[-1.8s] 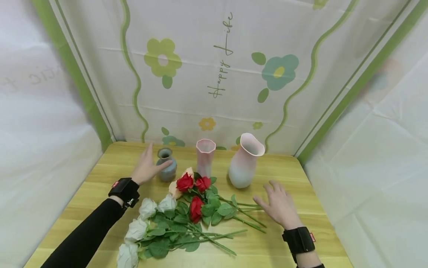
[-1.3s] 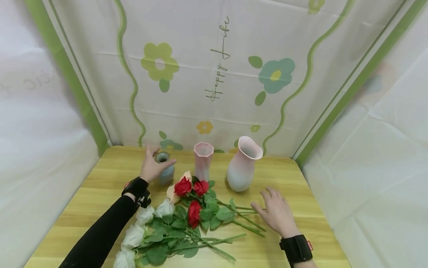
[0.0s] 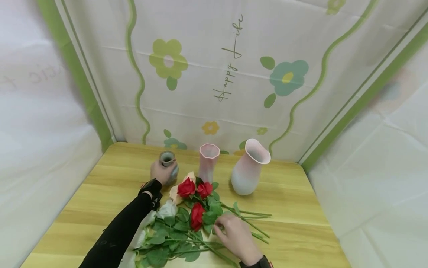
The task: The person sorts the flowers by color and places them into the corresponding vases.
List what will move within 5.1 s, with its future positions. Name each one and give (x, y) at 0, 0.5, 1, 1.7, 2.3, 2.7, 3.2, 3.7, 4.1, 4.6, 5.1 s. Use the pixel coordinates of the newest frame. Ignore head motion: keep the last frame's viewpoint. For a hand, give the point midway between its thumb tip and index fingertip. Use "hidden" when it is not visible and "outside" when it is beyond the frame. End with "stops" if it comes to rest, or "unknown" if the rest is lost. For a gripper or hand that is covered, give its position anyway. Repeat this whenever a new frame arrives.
white rose with leafy stem: (185, 229) (185, 229) (186, 228) (191, 223) (203, 214) (213, 203) (228, 194) (237, 190) (245, 183) (245, 178) (243, 169)
right hand: (212, 230) (200, 248) (201, 245) (207, 237) (217, 226) (223, 214) (231, 207) (236, 197) (238, 193) (242, 189) (240, 178)

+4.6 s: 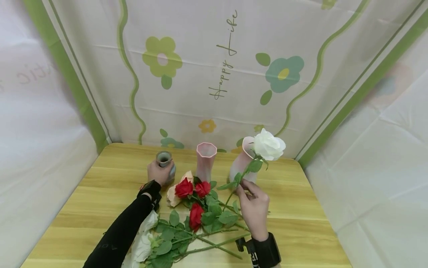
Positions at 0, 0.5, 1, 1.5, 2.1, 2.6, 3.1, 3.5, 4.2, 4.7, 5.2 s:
white rose with leafy stem: (242, 176) (241, 167) (233, 150) (217, 143) (193, 134) (182, 134) (167, 139) (162, 146) (158, 148) stops
right hand: (240, 187) (238, 177) (224, 156) (205, 147) (187, 138) (175, 140) (163, 147) (161, 155) (164, 153) (174, 151) (176, 167)

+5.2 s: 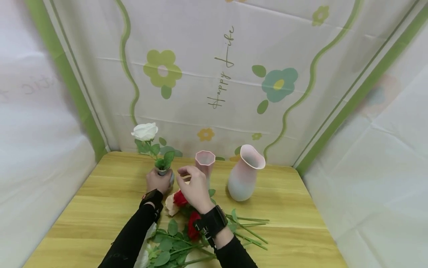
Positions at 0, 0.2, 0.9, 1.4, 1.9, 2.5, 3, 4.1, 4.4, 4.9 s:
white rose with leafy stem: (180, 250) (180, 250) (180, 250) (180, 250) (180, 250) (181, 250) (182, 248) (199, 241) (207, 235) (213, 227)
right hand: (175, 174) (177, 177) (182, 211) (184, 243) (189, 251) (187, 255) (189, 252) (212, 247) (219, 243) (224, 230)

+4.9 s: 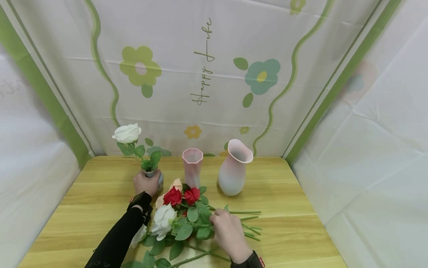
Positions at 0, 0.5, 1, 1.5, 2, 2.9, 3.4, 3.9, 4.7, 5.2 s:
white rose with leafy stem: (202, 225) (203, 221) (203, 212) (209, 201) (216, 195) (229, 189) (232, 189) (232, 188) (225, 180) (219, 174)
right hand: (216, 227) (215, 224) (212, 216) (213, 206) (218, 201) (228, 194) (232, 191) (232, 189) (224, 180) (219, 172)

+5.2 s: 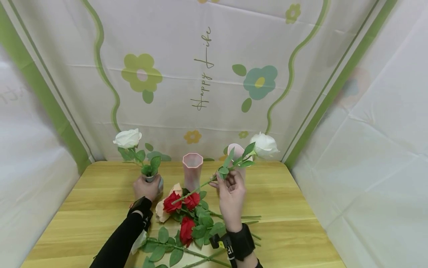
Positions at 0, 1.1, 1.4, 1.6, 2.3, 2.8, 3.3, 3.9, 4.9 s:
white rose with leafy stem: (219, 176) (206, 163) (198, 160) (191, 158) (182, 153) (172, 152) (150, 161) (144, 165) (146, 167)
right hand: (219, 175) (204, 162) (197, 161) (192, 158) (182, 152) (169, 154) (145, 164) (140, 172) (167, 177)

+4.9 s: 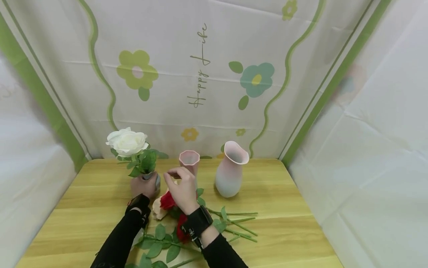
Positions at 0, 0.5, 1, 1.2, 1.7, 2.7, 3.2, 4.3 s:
right hand: (163, 174) (176, 174) (180, 181) (179, 189) (167, 223) (176, 262) (182, 261) (181, 265)

